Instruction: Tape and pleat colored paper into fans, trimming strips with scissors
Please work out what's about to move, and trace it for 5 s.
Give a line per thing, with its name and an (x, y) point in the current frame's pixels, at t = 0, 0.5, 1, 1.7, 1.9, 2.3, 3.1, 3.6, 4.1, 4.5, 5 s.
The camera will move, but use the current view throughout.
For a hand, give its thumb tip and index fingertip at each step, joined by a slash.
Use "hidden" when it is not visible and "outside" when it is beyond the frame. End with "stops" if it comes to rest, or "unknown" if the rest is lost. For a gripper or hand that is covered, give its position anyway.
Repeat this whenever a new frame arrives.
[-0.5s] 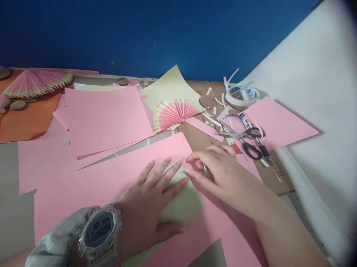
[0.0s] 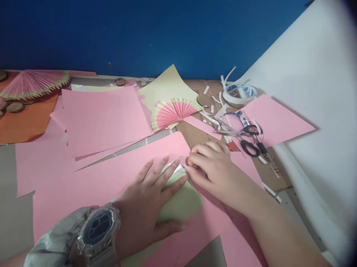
light green paper sheet with white edge: (165, 213) (165, 213) (165, 213) (160, 220) (161, 223) (161, 222) (160, 220) (161, 221) (160, 218) stops
thin white tape roll: hidden hidden hidden (209, 151) (207, 154) (211, 153) (208, 152) (201, 152) stops
right hand: (190, 164)/(194, 172) (188, 163)/(192, 170) (189, 163)/(192, 170) (191, 171)/(194, 180) (192, 171)/(193, 180) (198, 162)/(192, 175) (191, 165)/(177, 167) (189, 162)/(179, 139) (187, 171)/(179, 171) stops

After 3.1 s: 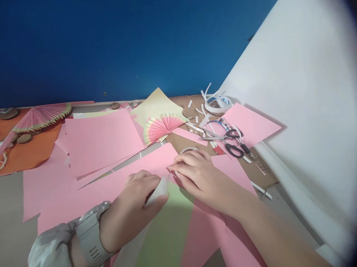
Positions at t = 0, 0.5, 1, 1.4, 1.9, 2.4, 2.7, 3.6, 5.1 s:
light green paper sheet with white edge: (158, 230) (159, 231) (156, 226) (156, 228) (155, 227) (153, 230) (152, 230) (151, 228) (149, 231)
thin white tape roll: (192, 159) (186, 160) (186, 163) stops
left hand: (163, 194)/(153, 202) (163, 192)/(153, 201) (162, 182)/(158, 192) (161, 183)/(150, 197) (161, 183)/(153, 197) (161, 183)/(151, 198) (160, 184)/(153, 198) (160, 183)/(154, 197) (161, 183)/(156, 196)
right hand: (180, 172)/(168, 176) (178, 170)/(167, 151) (175, 179)/(170, 179) (175, 176)/(170, 179) (177, 177)/(169, 177) (177, 178)/(168, 181) (178, 177)/(167, 178) (179, 177)/(169, 180) (176, 176)/(170, 177)

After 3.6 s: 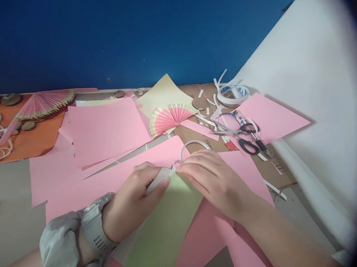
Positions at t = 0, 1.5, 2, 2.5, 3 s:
light green paper sheet with white edge: (158, 224) (156, 227) (159, 224) (170, 202) (168, 194)
left hand: (167, 178)/(161, 192) (169, 177)/(163, 191) (171, 177)/(169, 187) (163, 171)/(160, 186) (161, 170)/(158, 183)
right hand: (189, 172)/(177, 175) (186, 172)/(179, 172) (212, 146)/(209, 146) (255, 122)/(251, 131) (258, 128)/(247, 128)

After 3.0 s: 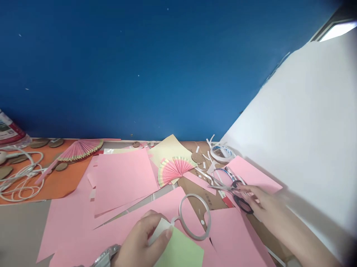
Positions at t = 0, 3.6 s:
light green paper sheet with white edge: (176, 254) outside
black-handled scissors: (231, 190) (196, 247)
left hand: (170, 223)/(165, 239) (176, 233)/(168, 251)
right hand: (246, 189)/(238, 187) outside

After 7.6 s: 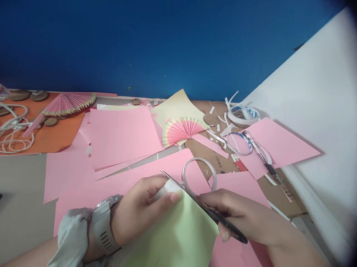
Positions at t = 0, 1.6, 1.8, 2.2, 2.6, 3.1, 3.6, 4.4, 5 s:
light green paper sheet with white edge: (168, 237) (200, 263) (199, 257) (202, 251) (198, 250) (194, 248) (179, 249) stops
black-handled scissors: (196, 199) hidden (215, 182) (211, 164) (232, 154) (231, 159) (236, 159) stops
left hand: (181, 191)/(169, 208) (197, 248)/(199, 252) (193, 248)/(199, 251) (188, 233)/(193, 233) (188, 230)/(192, 232) (184, 228)/(193, 221) (164, 180)/(165, 186) (158, 164)/(156, 175) (170, 179)/(170, 191)

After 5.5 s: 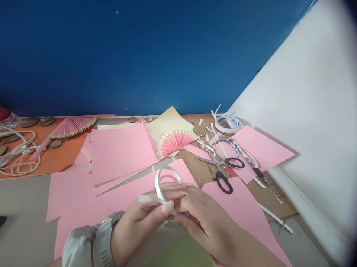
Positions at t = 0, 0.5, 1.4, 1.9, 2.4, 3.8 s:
thin white tape roll: (170, 189) (170, 187) (169, 189) (169, 191) (168, 192) (177, 173)
left hand: (174, 201)/(189, 211) (169, 195)/(182, 207) (164, 188)/(173, 188) (163, 186)/(168, 191) (162, 183)/(165, 190) (144, 171)/(147, 193)
right hand: (175, 214)/(174, 221) (177, 208)/(174, 216) (179, 212)/(183, 221) (178, 216)/(189, 223) (179, 217)/(189, 225) (177, 219)/(183, 221)

